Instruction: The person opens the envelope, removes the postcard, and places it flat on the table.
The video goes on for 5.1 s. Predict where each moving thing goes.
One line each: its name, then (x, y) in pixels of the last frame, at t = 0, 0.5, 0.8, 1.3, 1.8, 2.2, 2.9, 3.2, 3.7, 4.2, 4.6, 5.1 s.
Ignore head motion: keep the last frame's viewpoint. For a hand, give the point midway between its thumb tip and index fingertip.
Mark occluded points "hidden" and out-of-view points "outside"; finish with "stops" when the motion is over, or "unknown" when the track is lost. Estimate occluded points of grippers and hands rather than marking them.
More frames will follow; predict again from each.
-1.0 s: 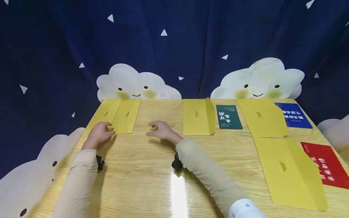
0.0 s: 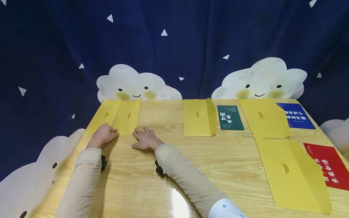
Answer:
yellow envelope: (127, 117) (128, 117) (129, 118) (133, 119) (134, 121) (137, 123) (140, 125) (141, 126) (142, 128) (145, 130) (147, 132) (149, 136)
left hand: (120, 132) (121, 129) (123, 131) (126, 133) (127, 135) (128, 137) (131, 140) (132, 141) (133, 143) (136, 146) (138, 149) (136, 139)

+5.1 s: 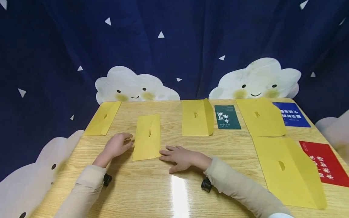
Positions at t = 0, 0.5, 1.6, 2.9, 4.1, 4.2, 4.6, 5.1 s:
yellow envelope: (148, 136) (148, 136) (152, 140) (158, 153) (165, 165) (165, 165) (169, 166) (175, 166)
left hand: (135, 140) (140, 137) (144, 143) unknown
right hand: (165, 164) (160, 140) (164, 147) (172, 162) (178, 169) (178, 169) unknown

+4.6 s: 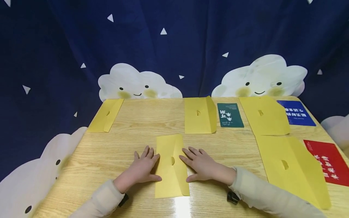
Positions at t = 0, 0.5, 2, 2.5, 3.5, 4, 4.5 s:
yellow envelope: (171, 163) (177, 164) (197, 165) (202, 165) stops
left hand: (162, 166) (168, 167) (187, 167) (192, 166) (208, 162) stops

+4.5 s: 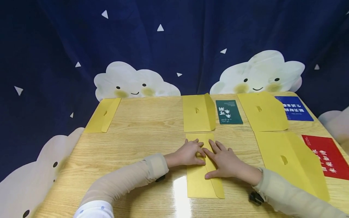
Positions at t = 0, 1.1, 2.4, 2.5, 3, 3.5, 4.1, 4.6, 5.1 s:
left hand: (207, 161) (206, 161) (206, 162) (206, 162) (208, 157) (211, 149) (211, 151) stops
right hand: (205, 162) (210, 159) (224, 158) (226, 159) (226, 162) (225, 162) (221, 163) stops

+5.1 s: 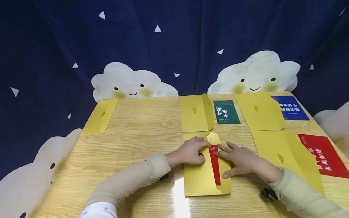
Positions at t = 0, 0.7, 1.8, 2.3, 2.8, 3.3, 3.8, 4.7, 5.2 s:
red postcard with white text: (215, 163) (215, 165) (219, 164) (223, 164) (223, 163) (227, 160) (231, 157) (241, 153) (239, 154)
right hand: (219, 165) (213, 166) (223, 164) (227, 164) (227, 162) (233, 158) (238, 156) (248, 147) (246, 149)

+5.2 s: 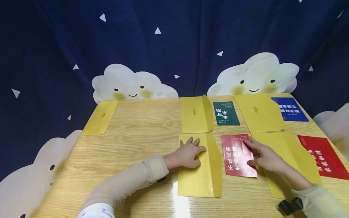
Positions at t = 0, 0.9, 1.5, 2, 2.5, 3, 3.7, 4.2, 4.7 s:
left hand: (203, 154) (203, 147) (185, 143) (163, 137) (140, 133) (115, 127) (98, 121) (97, 126) (96, 127)
right hand: (246, 151) (240, 147) (219, 143) (196, 135) (171, 131) (151, 127) (124, 132) (116, 142) (108, 146)

